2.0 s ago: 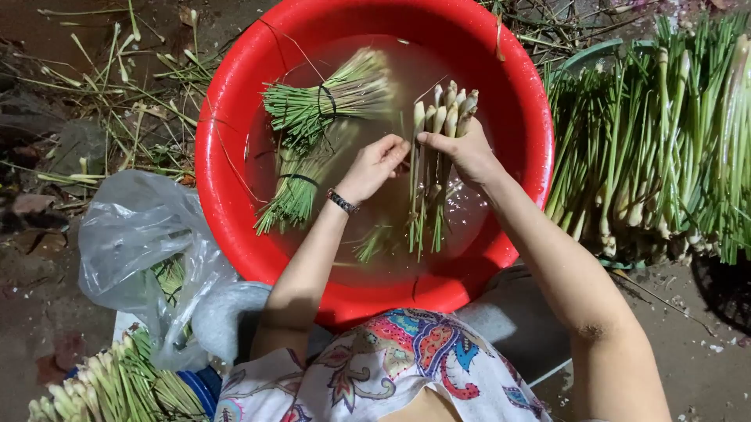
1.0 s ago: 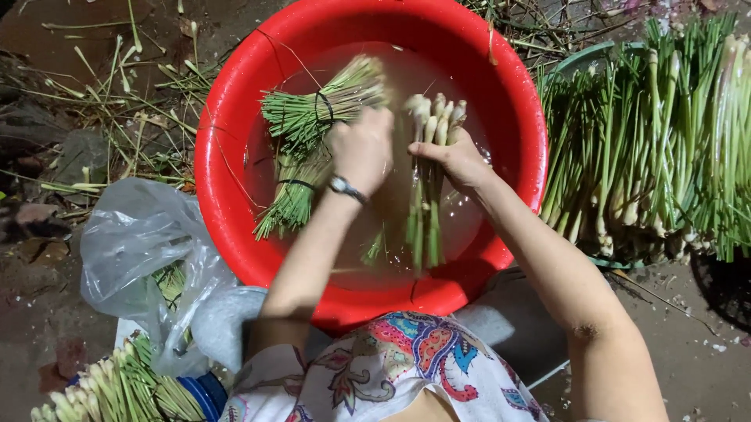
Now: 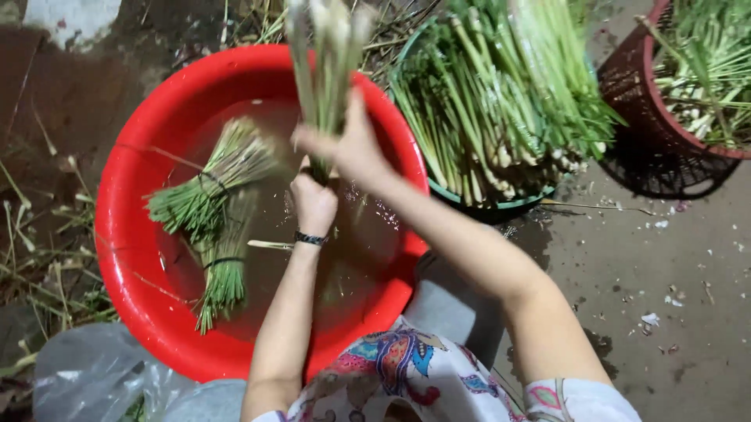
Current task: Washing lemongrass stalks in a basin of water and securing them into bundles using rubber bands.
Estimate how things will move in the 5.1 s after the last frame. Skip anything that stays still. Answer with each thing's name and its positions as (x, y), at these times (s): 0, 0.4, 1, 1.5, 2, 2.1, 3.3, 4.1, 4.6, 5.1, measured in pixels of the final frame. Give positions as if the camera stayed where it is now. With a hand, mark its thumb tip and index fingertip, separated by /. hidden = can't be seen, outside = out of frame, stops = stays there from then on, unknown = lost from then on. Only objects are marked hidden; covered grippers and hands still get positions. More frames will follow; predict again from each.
bunch of loose lemongrass stalks: (326, 88) (432, 17) (522, 42) (537, 58) (513, 50) stops
bunch of loose lemongrass stalks: hidden hidden hidden hidden (357, 186) (354, 179) (318, 138) (319, 191) (340, 147) (388, 117)
left hand: (333, 173)/(327, 163) (420, 214)/(411, 139) (378, 207)/(381, 179) (337, 202)/(339, 185) (355, 207)/(354, 201) (354, 203)/(353, 193) (331, 218)/(342, 222) (300, 224)/(303, 204) (274, 204)/(290, 200) (346, 170)/(349, 167)
right hand: (294, 136)/(329, 82) (437, 86)/(442, 37) (488, 56)/(531, 38) (495, 77)/(543, 32) (374, 139)/(396, 144) (355, 173)/(365, 167) (316, 139)/(299, 130) (302, 180)/(313, 183) (319, 129)/(323, 128) (371, 102)/(371, 100)

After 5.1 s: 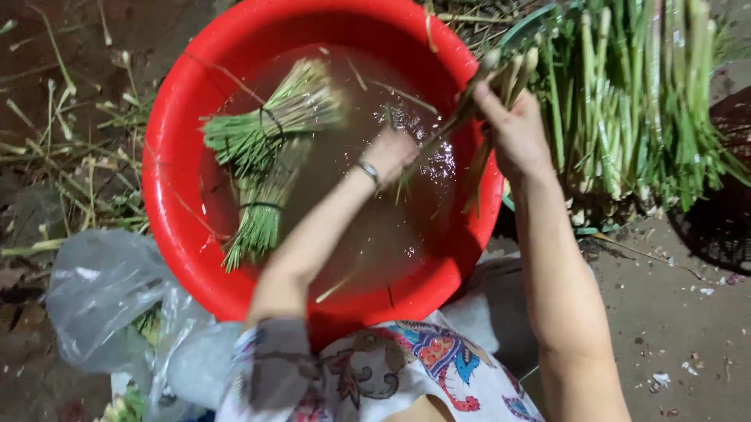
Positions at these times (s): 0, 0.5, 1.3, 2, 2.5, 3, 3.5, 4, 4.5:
bunch of loose lemongrass stalks: (490, 111) (468, 140) (419, 176) (409, 150) (422, 149) (406, 145) (383, 180) (421, 138) (474, 129)
left hand: (402, 145)/(405, 144) (385, 178)/(388, 174) (261, 124)/(253, 112) (353, 174)/(353, 153) (346, 182)/(354, 184) (339, 168)/(354, 156) (350, 159)/(331, 161) (254, 165)/(253, 157) (398, 253)/(395, 251)
right hand: (479, 89)/(477, 86) (460, 111)/(465, 112) (395, 161)/(402, 159) (400, 116)/(390, 121) (400, 122)/(408, 121) (379, 122)/(383, 118) (353, 180)/(358, 173) (403, 150)/(379, 132) (473, 75)/(488, 79)

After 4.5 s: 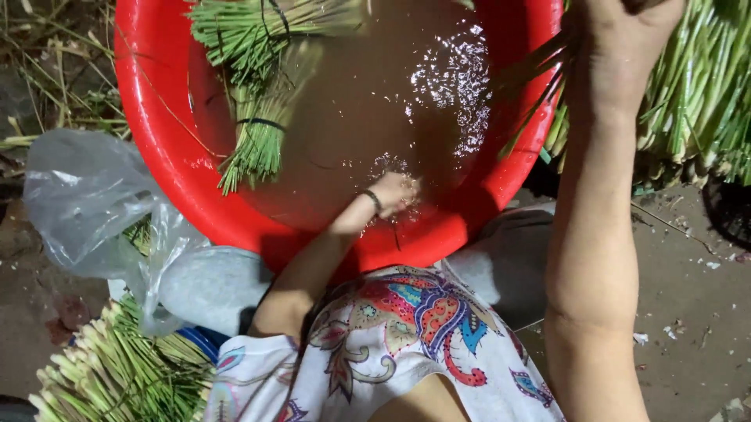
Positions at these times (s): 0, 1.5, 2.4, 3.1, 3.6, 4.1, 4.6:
bunch of loose lemongrass stalks: (563, 53) (653, 49) (527, 54) (536, 81) (518, 55) outside outside
left hand: (415, 191)/(411, 188) (460, 90)/(449, 74) (420, 104)/(434, 72) (434, 84)/(439, 56) (466, 138)/(460, 94) (520, 164)/(539, 88) (460, 161)/(474, 123)
right hand: outside outside (508, 20)/(508, 12) (523, 37)/(534, 20) (532, 17)/(513, 21) (726, 19)/outside outside

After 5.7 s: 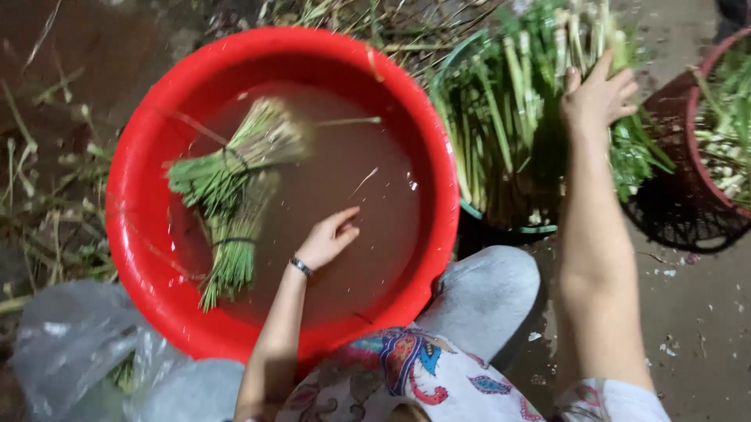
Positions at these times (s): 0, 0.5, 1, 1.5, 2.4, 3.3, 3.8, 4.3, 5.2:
lemongrass bundle with thin black band: (235, 158) (235, 158) (235, 158) (235, 158) (226, 199) (227, 190) (210, 205) (210, 205) (229, 223)
lemongrass bundle with wide black band: (235, 240) (235, 240) (230, 254) (273, 239) (288, 233) (327, 235) (321, 228) (323, 234) (328, 215)
left hand: (352, 234)/(353, 212) (266, 274)/(263, 267) (255, 274)/(215, 271) (272, 272)/(276, 271) (233, 241)/(204, 255) (201, 161)/(212, 171) (29, 128)/(38, 133) outside (243, 253)/(208, 235)
right hand: (577, 69)/(618, 49) (422, 126)/(432, 103) (328, 234)/(343, 213) (314, 264)/(303, 221) (308, 259)/(311, 202) (344, 238)/(361, 212) (341, 246)/(345, 214) (340, 243)/(352, 232) (346, 215)/(366, 207)

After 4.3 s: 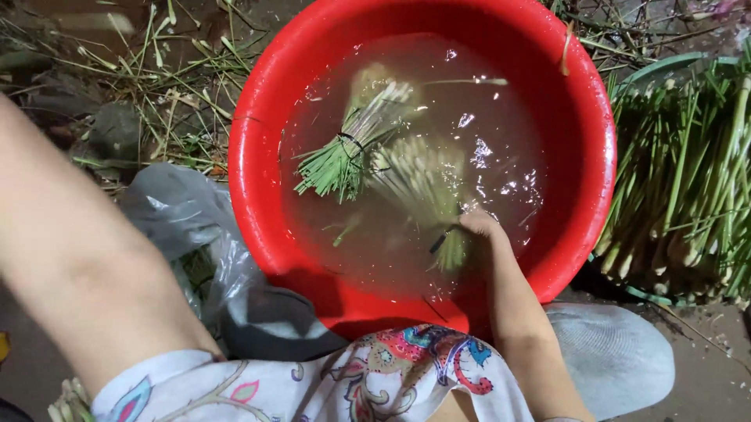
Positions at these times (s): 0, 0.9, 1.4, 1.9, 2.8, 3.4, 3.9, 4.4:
lemongrass bundle with thin black band: (354, 141) (343, 151) (365, 197) stops
lemongrass bundle with wide black band: (432, 205) (441, 186) (452, 162) (476, 127) stops
small handful of lemongrass stalks: (344, 231) (344, 231) (361, 218) (377, 207) (422, 200) (586, 260) outside outside
left hand: (116, 101)/(73, 71) (338, 184)/(314, 152) (386, 204)/(375, 192) (389, 209)/(393, 197) (424, 197)/(413, 171) (474, 171)/(481, 159) (623, 220)/(668, 208) outside
right hand: (446, 223)/(456, 214) (461, 195)/(479, 193) (450, 177)/(488, 145) (415, 180)/(425, 170) (418, 164)/(414, 156) (519, 194)/(519, 178) outside outside

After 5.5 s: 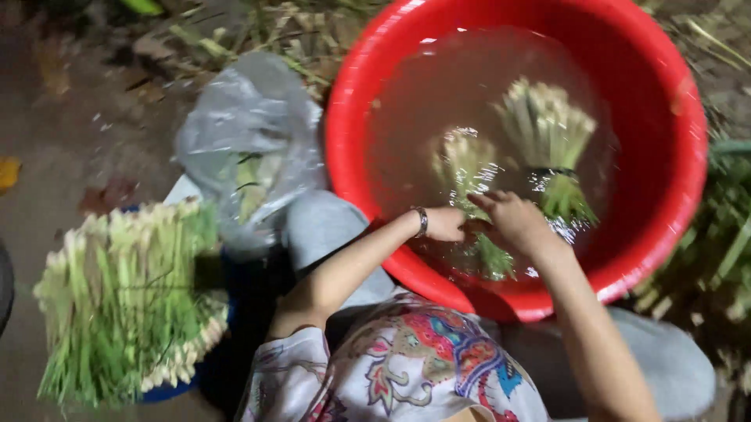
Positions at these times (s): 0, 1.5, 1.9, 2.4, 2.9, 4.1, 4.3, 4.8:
thick banded lemongrass bundle: (250, 184) (262, 177) (239, 194) (242, 192) (117, 56) (436, 171) (424, 161) (429, 150)
clear plastic bag: (250, 147) (250, 135) (246, 124) (298, 125) (294, 175) (270, 127) stops
left hand: (467, 233)/(453, 234) (291, 202)/(260, 181) (290, 218)/(244, 189) (289, 214)/(272, 202) (213, 113)/(193, 91) (422, 145)/(390, 155) (421, 151)/(394, 158) (417, 128)/(389, 137)
right hand: (478, 223)/(475, 198) (216, 94)/(245, 89) (247, 150)/(240, 113) (295, 117)/(283, 100) (315, 121)/(302, 142) (418, 209)/(418, 161) (419, 203)/(444, 161) (423, 185)/(447, 168)

